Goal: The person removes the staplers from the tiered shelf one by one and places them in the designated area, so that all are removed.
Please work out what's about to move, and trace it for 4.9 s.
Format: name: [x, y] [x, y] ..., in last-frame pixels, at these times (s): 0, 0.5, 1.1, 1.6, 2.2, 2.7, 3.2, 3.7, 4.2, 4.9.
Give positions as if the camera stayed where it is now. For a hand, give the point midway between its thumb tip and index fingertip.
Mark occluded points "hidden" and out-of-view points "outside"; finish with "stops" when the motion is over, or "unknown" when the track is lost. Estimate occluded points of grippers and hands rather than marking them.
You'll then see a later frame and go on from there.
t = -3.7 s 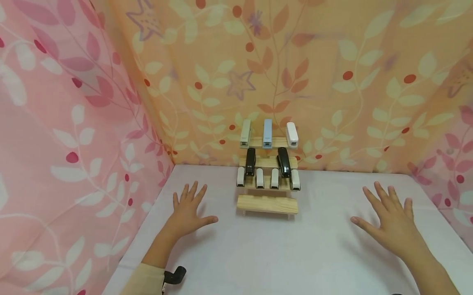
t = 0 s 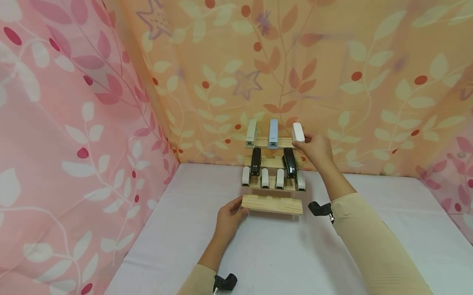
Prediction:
white stapler: [299, 132] [298, 133] [301, 135] [316, 140] [328, 157] [328, 172] [327, 181] [327, 185] [325, 189] [323, 193]
right hand: [296, 138] [300, 140] [307, 141] [322, 146] [334, 164] [334, 178] [332, 185] [331, 190] [328, 197] [330, 195]

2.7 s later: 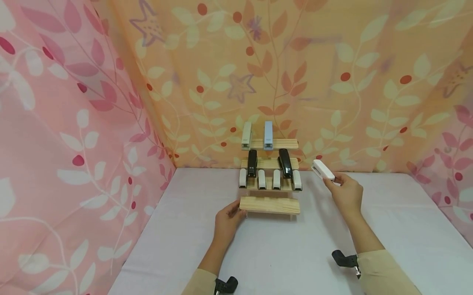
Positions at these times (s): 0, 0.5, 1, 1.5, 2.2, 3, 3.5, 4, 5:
white stapler: [323, 170] [322, 179] [322, 183] [320, 187] [318, 191] stops
right hand: [329, 177] [327, 184] [327, 188] [324, 196] [326, 194] [320, 164] [302, 151] [282, 142] [266, 141]

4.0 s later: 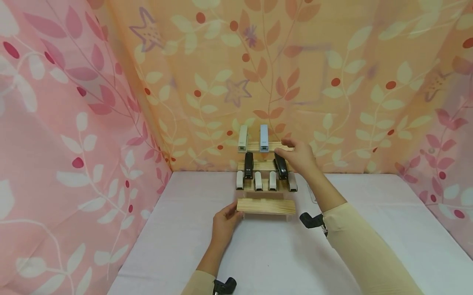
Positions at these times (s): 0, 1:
right hand: [278, 144] [262, 144]

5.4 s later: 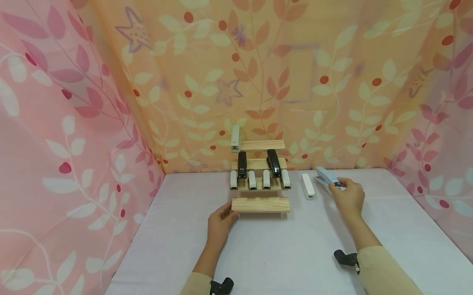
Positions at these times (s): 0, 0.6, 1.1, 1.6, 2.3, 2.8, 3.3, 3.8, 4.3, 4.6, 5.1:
light blue stapler: [327, 179] [325, 181] [324, 183] [322, 185] stops
right hand: [336, 181] [332, 186] [329, 193] [327, 196] [327, 197] [327, 187] [302, 183] [270, 162] [245, 148] [241, 144] [235, 143]

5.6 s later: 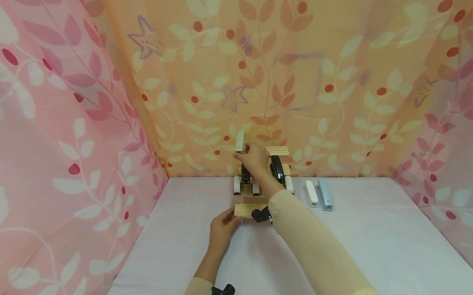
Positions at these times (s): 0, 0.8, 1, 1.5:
right hand: [237, 150] [237, 150] [240, 150] [246, 146]

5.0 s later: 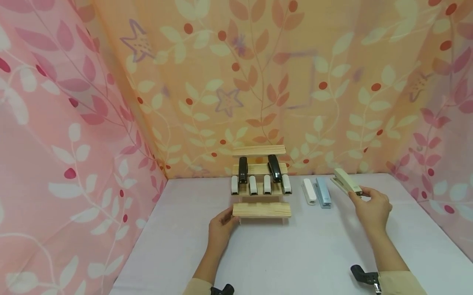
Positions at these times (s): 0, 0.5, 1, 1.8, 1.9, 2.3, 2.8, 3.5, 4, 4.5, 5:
pale green stapler: [347, 182] [345, 187] [341, 189] [338, 192] stops
right hand: [356, 191] [353, 193] [349, 195] [344, 206] [344, 206] [344, 205] [348, 196] [325, 190] [295, 185] [281, 176] [275, 176]

